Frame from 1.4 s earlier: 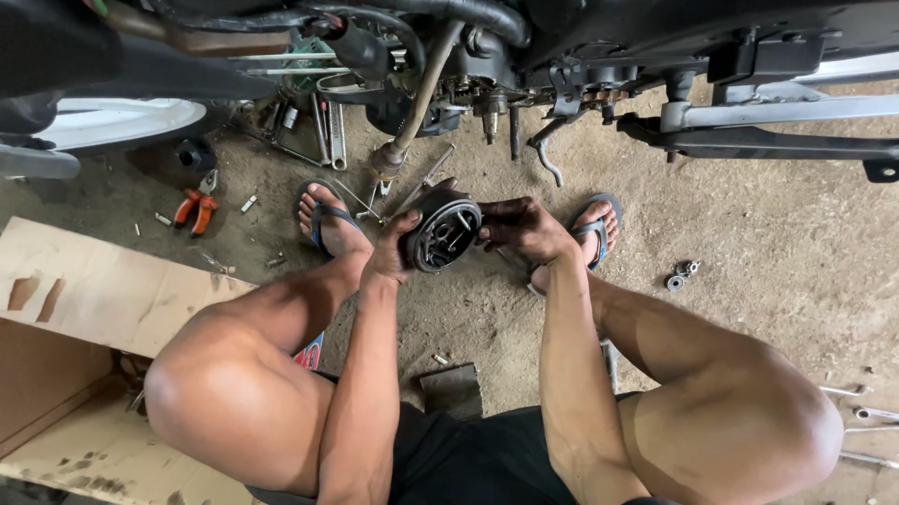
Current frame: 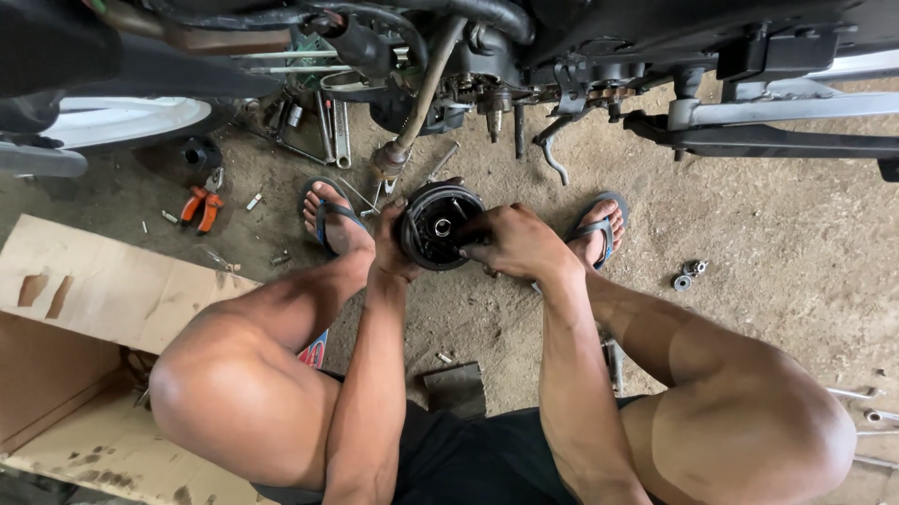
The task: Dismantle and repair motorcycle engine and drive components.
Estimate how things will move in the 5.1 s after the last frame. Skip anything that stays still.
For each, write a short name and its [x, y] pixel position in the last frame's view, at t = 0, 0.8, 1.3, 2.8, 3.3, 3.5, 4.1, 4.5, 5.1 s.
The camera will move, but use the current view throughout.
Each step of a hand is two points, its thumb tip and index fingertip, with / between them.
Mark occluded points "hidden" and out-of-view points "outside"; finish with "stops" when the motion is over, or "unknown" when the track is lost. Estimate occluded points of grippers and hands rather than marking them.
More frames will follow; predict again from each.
round black flywheel rotor: [442, 227] [442, 219] [439, 222] [473, 240] [515, 201] [527, 205] [515, 200] stops
left hand: [406, 193]/[437, 185] [401, 194]/[425, 187] [398, 199]/[424, 191] [461, 197]/[475, 211] [466, 166]/[460, 160] [472, 168]/[454, 148] [477, 154]/[464, 133] [491, 124]/[482, 114] [493, 120]/[480, 126]
right hand: [470, 254]/[473, 242] [476, 255]/[475, 230] [485, 241]/[472, 231] [493, 241]/[500, 229] [534, 210]/[548, 214] [532, 233]/[562, 216] [527, 210]/[536, 210] [529, 208]/[535, 206] [546, 217]/[546, 209]

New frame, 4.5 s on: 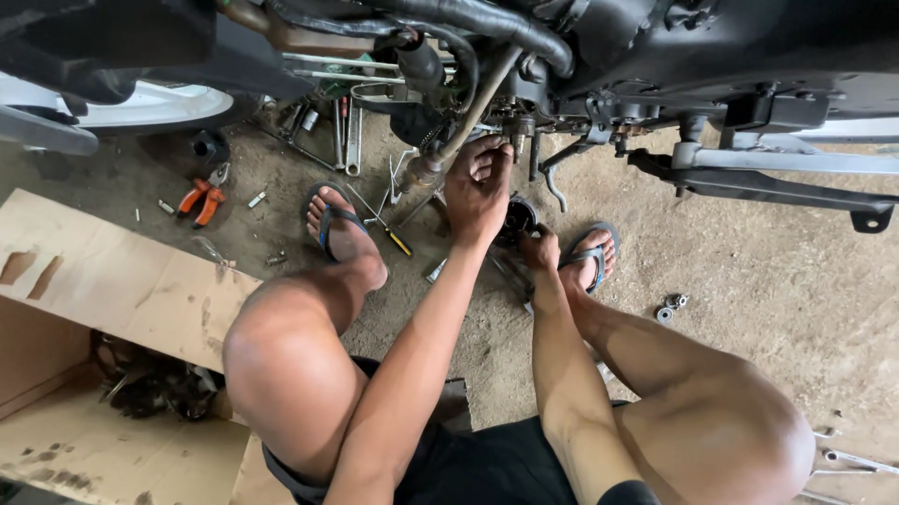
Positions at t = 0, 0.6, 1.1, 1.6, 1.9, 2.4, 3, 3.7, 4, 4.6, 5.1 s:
left hand: [513, 147]/[504, 137] [514, 143]/[498, 148] [524, 139]/[523, 155] [482, 176]/[485, 185] [462, 220]/[465, 226] [466, 236]/[465, 241] [467, 247]/[464, 246] [470, 250]/[466, 250] [469, 250]/[463, 250] [460, 238]/[460, 249] [473, 247]/[467, 254]
right hand: [523, 231]/[528, 230] [538, 240]/[539, 233] [525, 247]/[528, 241] [514, 245]/[512, 250] [516, 233]/[521, 234] [506, 241]/[504, 236] [501, 245]/[501, 231] [494, 238]/[505, 233] [492, 240]/[501, 229] [462, 262]/[470, 255] [510, 231]/[514, 229]

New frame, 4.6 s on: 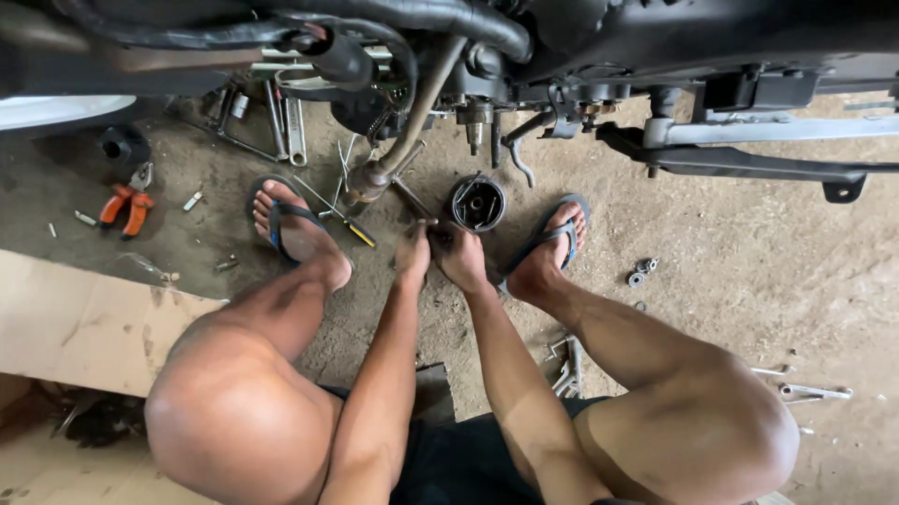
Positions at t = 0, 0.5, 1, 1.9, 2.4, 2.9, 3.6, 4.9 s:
left hand: [426, 215]/[427, 224] [440, 225]/[435, 231] [432, 224]/[426, 230] [429, 226]/[425, 237] [437, 190]/[438, 188] [433, 240]/[448, 235] [445, 244]/[444, 249] [448, 238]/[452, 248]
right hand: [430, 242]/[439, 233] [479, 203]/[483, 199] [476, 186]/[475, 190] [460, 218]/[465, 210] [506, 189]/[495, 192] [485, 238]/[485, 230] [486, 232]/[488, 231] [489, 217]/[494, 213]

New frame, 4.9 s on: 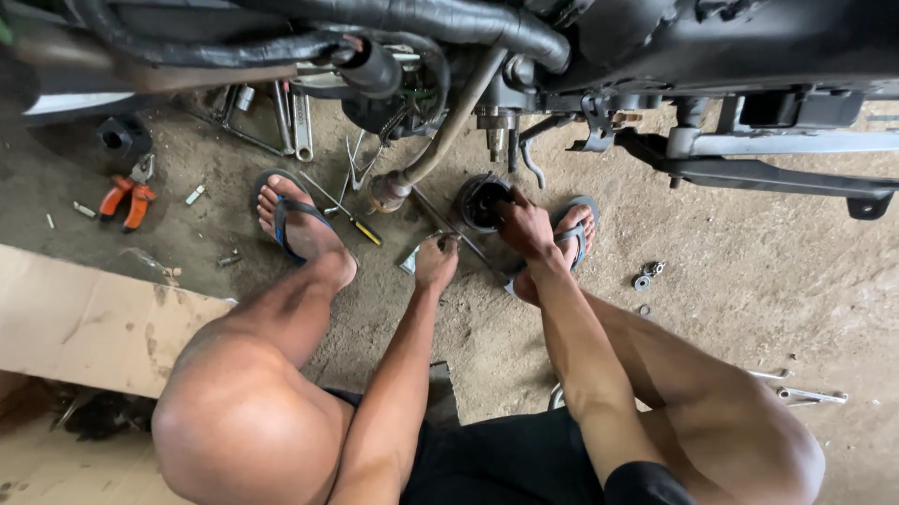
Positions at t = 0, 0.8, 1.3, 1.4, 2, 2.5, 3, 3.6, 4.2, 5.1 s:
tiny metal part: hidden hidden hidden hidden [486, 220] [482, 222] [473, 227] [470, 200] hidden hidden
left hand: [454, 238]/[457, 247] [440, 239]/[447, 248] [483, 209]/[480, 212] [495, 205]/[491, 202] [488, 203]/[486, 201] [481, 211]/[477, 208] [468, 235]/[473, 226] [456, 204]/[461, 198] [434, 197]/[442, 203] [444, 194]/[451, 203]
right hand: [496, 217]/[501, 213] [484, 218]/[486, 212] [499, 210]/[498, 199] [494, 209]/[493, 198] [505, 214]/[502, 209] [498, 212]/[494, 205] [483, 226]/[474, 212] [460, 209]/[469, 196] [487, 123]/[493, 116] [463, 162]/[486, 152]

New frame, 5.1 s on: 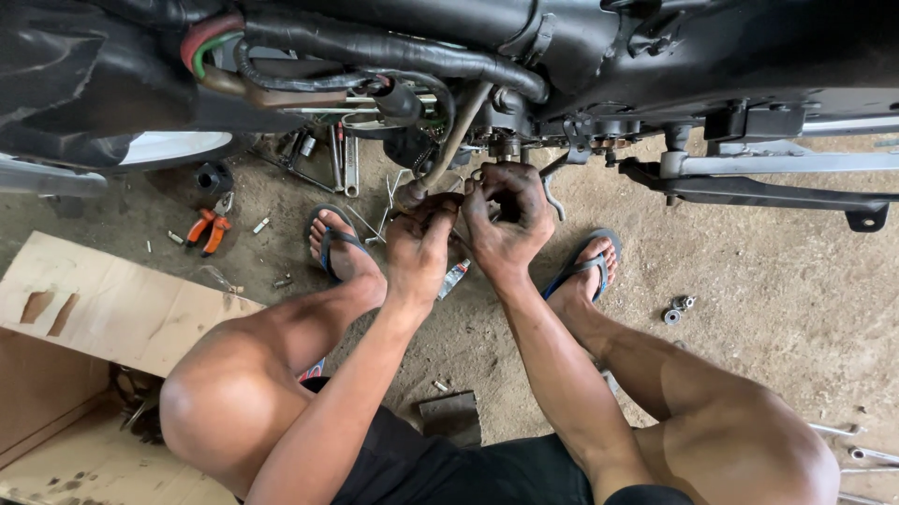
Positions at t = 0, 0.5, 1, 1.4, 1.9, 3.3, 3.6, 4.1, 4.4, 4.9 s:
tiny metal part: hidden [461, 202] [460, 205] hidden hidden hidden hidden [520, 248] [518, 262] [522, 272]
left hand: [456, 206]/[462, 215] [449, 197]/[450, 207] [452, 207]/[451, 209] [463, 201]/[460, 208] [454, 214]/[473, 199] [454, 227]/[468, 206] [492, 217]/[492, 217] [518, 259]/[512, 246] [526, 282]/[516, 258] [540, 296]/[528, 263]
right hand: [470, 178]/[488, 171] [458, 206]/[466, 192] [457, 211]/[464, 199] [500, 198]/[498, 189] [557, 261]/[569, 246] [507, 242]/[505, 242] [503, 242]/[509, 231] [524, 251]/[529, 244] [521, 270]/[527, 264] [528, 280]/[532, 274]

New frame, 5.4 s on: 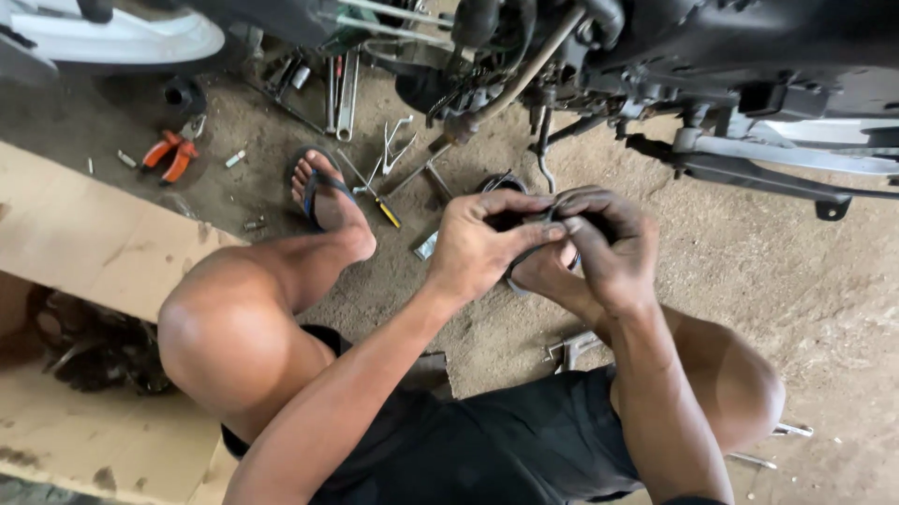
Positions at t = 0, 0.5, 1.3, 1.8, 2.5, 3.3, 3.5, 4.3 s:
tiny metal part: [552, 215] [558, 210] [554, 195] [576, 196] hidden hidden hidden hidden
left hand: [566, 237]/[556, 207] [557, 226]/[550, 201] [558, 215]/[539, 202] [565, 210]/[545, 202] [537, 184]/[514, 174] [553, 181]/[530, 177] [553, 175]/[529, 167] [548, 167]/[519, 152]
right hand: [560, 218]/[563, 213] [563, 218]/[577, 200] [573, 196]/[583, 181] [595, 184]/[596, 178] [605, 90]/[631, 80] [634, 149]/[681, 138] [630, 133]/[684, 122] [622, 51]/[676, 46]

